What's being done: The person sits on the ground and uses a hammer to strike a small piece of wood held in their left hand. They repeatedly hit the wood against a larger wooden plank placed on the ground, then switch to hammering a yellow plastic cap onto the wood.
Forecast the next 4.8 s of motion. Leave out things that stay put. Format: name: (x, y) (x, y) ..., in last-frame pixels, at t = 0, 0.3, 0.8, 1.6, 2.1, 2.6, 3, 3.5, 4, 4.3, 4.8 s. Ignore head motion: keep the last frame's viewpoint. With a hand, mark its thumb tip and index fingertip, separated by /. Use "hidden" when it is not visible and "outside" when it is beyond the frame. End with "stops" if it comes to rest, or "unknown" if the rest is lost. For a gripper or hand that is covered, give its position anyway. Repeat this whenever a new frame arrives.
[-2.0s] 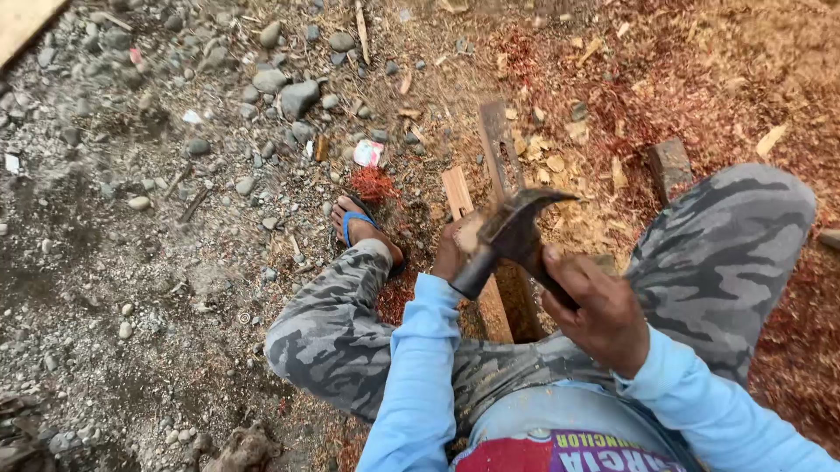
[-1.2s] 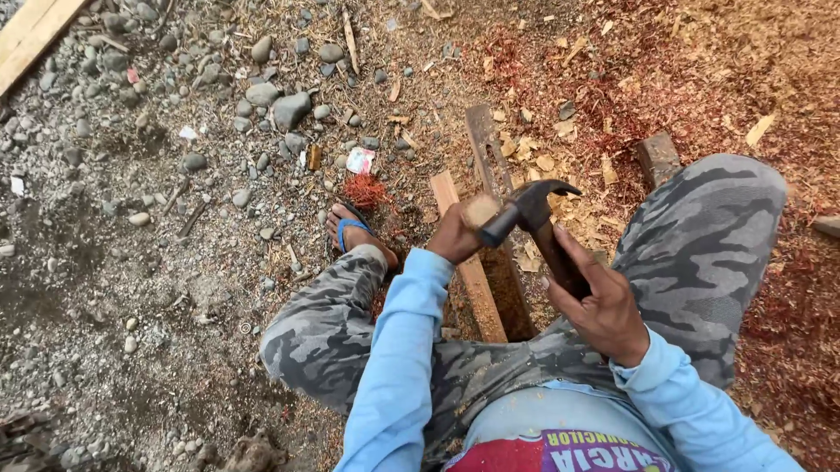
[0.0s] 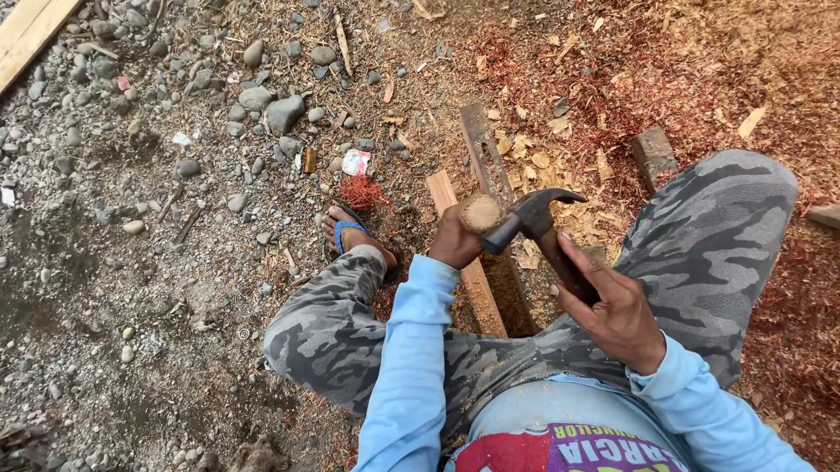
claw hammer with dark wooden handle: (554, 249) (557, 243) (519, 251) (495, 247) (493, 243) (502, 244) (554, 226) (542, 242) (512, 233) (499, 232) (488, 228)
chisel with round wooden handle: (479, 216) (479, 219) (465, 215) hidden hidden (451, 197) (528, 264) (473, 208) hidden hidden hidden
left hand: (505, 224)/(502, 209) (509, 228)/(503, 205) (499, 234)/(494, 198) (486, 224)/(486, 205) (485, 229)/(487, 197) (480, 206)/(478, 194) (530, 275)/(543, 242) (495, 220)/(491, 196) (497, 221)/(498, 194) (492, 214)/(495, 187) (483, 226)/(483, 197)
right hand: (556, 294)/(563, 235) (555, 288)/(570, 228) (534, 290)/(528, 235) (527, 288)/(498, 233) (523, 277)/(496, 226) (527, 285)/(506, 230) (557, 263)/(567, 209) (552, 280)/(553, 228) (534, 271)/(518, 218) (529, 272)/(506, 222) (524, 270)/(495, 219)

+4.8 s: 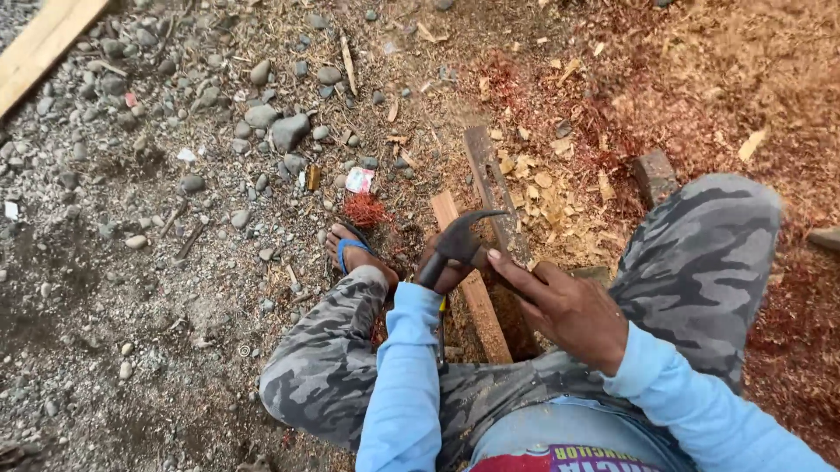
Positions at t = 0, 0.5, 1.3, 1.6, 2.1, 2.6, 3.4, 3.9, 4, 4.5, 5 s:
claw hammer with dark wooden handle: (488, 261) (487, 262) (564, 283) (577, 308) (572, 292) (573, 286) (511, 264) (504, 274) (507, 272) (508, 262) (517, 272)
chisel with round wooden handle: hidden hidden (496, 298) (513, 325) (474, 229) (471, 233) hidden hidden hidden hidden (451, 233)
left hand: (484, 251)/(484, 222) (474, 247)/(474, 221) (514, 311)/(514, 295) (527, 330)/(526, 315) (506, 239)/(493, 227) (502, 241)/(491, 228) (493, 237)/(495, 218) (480, 247)/(480, 225) (470, 238)/(469, 218) (480, 247)/(475, 217) (476, 236)/(471, 223)
right hand: (525, 303)/(495, 254) (522, 305)/(495, 253) (538, 312)/(552, 291) (554, 347)/(562, 311) (556, 327)/(571, 315) (549, 322)/(565, 301) (542, 303)/(550, 274) (541, 309)/(541, 277) (530, 308)/(539, 268) (525, 288)/(532, 259) (527, 292)/(534, 262)

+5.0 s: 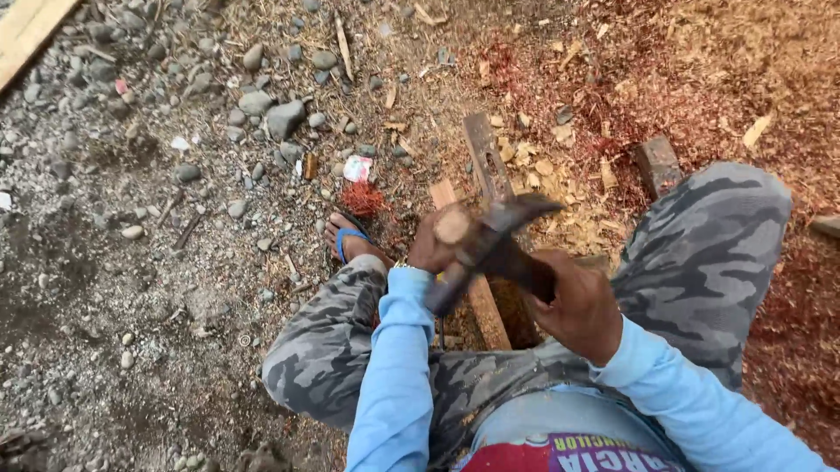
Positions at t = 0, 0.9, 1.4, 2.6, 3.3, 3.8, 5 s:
claw hammer with dark wooden handle: (517, 265) (534, 255) (553, 247) (514, 273) (508, 250) (539, 244) (574, 246)
chisel with round wooden handle: (451, 228) (457, 252) (451, 220) (453, 235) (471, 286) (487, 332) (429, 260)
left hand: (476, 231)/(471, 217) (474, 255)/(480, 245) (482, 228)/(474, 220) (468, 264)/(462, 255) (481, 245)/(477, 208) (487, 326)/(500, 311) (459, 248)/(452, 246)
right hand: (526, 285)/(534, 255) (531, 288)/(543, 269) (537, 286)/(548, 263) (530, 303)/(535, 261) (539, 289)/(540, 255) (530, 276)/(538, 262) (544, 268)/(551, 259)

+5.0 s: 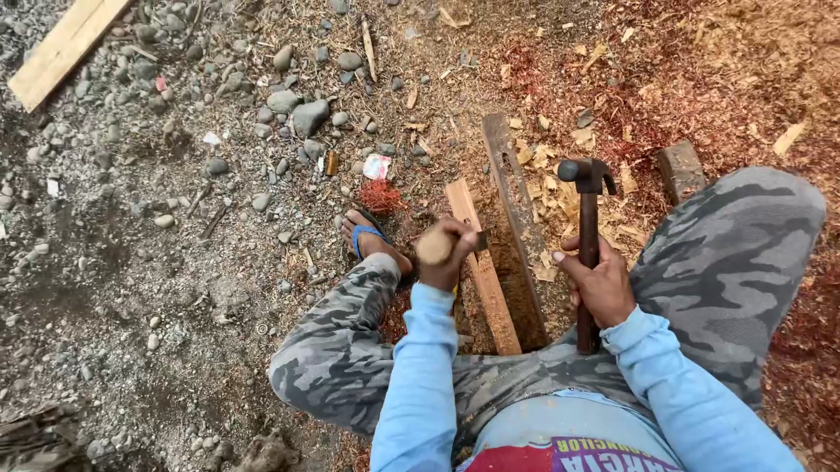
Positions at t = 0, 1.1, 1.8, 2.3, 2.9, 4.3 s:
claw hammer with dark wooden handle: (588, 236) (582, 244) (608, 243) (608, 241) (610, 244) (595, 253)
chisel with round wooden handle: (438, 246) (460, 273) (441, 265) (440, 263) (444, 275) (453, 279)
left hand: (469, 235)/(463, 233) (478, 261)/(470, 262) (475, 250)/(466, 248) (477, 248)/(468, 248) (478, 258)/(468, 263) (486, 261)/(477, 266)
right hand: (556, 258)/(564, 249) (551, 267)/(559, 260) (570, 273)/(579, 262) (572, 271)/(579, 251) (574, 279)/(582, 257) (564, 286)/(572, 263)

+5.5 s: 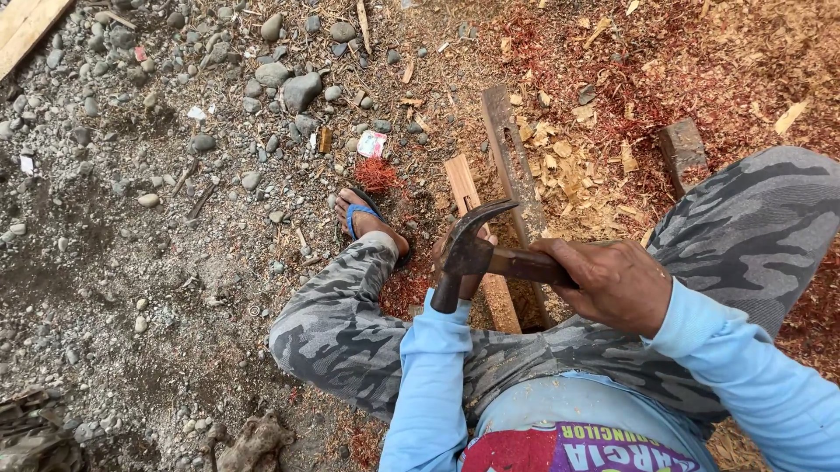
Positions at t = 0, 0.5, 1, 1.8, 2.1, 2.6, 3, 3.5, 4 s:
claw hammer with dark wooden handle: (514, 264) (521, 272) (531, 278) (530, 237) (557, 224) (570, 229) (568, 233) stops
chisel with round wooden handle: hidden (460, 240) (473, 243) (420, 188) (437, 225) (419, 215) (428, 215) (437, 223) (446, 234)
left hand: (474, 233)/(480, 226) (481, 241)/(487, 225) (504, 232)/(505, 222) (450, 182)/(439, 183) (473, 215)/(465, 211) (449, 196)/(442, 202) (461, 196)/(454, 199) (470, 203)/(465, 209) (480, 212)/(471, 217)
right hand: (556, 290)/(534, 243) (560, 299)/(545, 248) (559, 293)/(552, 255) (560, 274)/(565, 238) (563, 261)/(577, 241) (571, 269)/(588, 246) stops

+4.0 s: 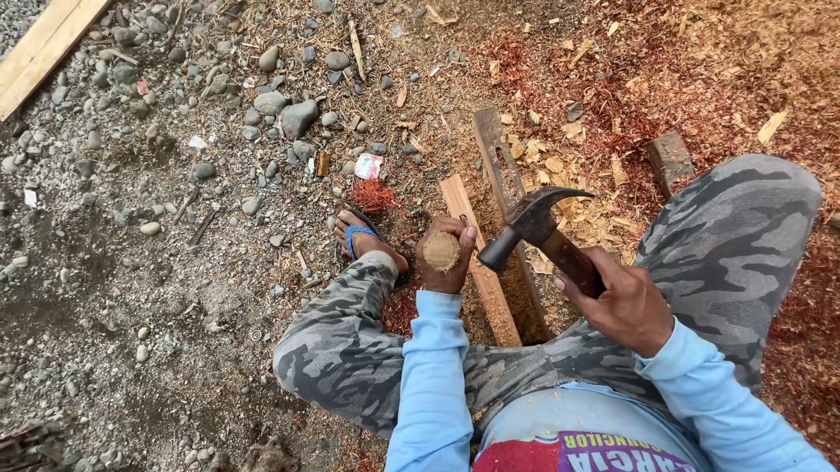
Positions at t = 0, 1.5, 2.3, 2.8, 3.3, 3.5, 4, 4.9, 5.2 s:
claw hammer with dark wooden handle: (559, 249) (556, 252) (552, 253) (546, 253) (526, 246) (501, 247) (477, 238) (511, 237) (513, 231)
chisel with round wooden handle: (441, 250) (433, 234) (426, 226) (426, 210) (439, 218) (438, 217) hidden hidden (449, 214)
left hand: (473, 228)/(465, 234) (464, 213)/(459, 220) (459, 209)/(454, 215) (458, 203)/(444, 198) (465, 211)/(458, 207) (467, 210)/(459, 205) (472, 210)/(468, 213) (486, 224)/(467, 200) (482, 219)/(475, 217)
right hand: (561, 282)/(572, 255) (562, 284)/(576, 257) (558, 285)/(570, 255) (555, 287)/(567, 257) (546, 282)/(548, 250) (530, 277)/(529, 243) (523, 261)/(511, 226) (541, 260)/(536, 227) (550, 270)/(551, 238)

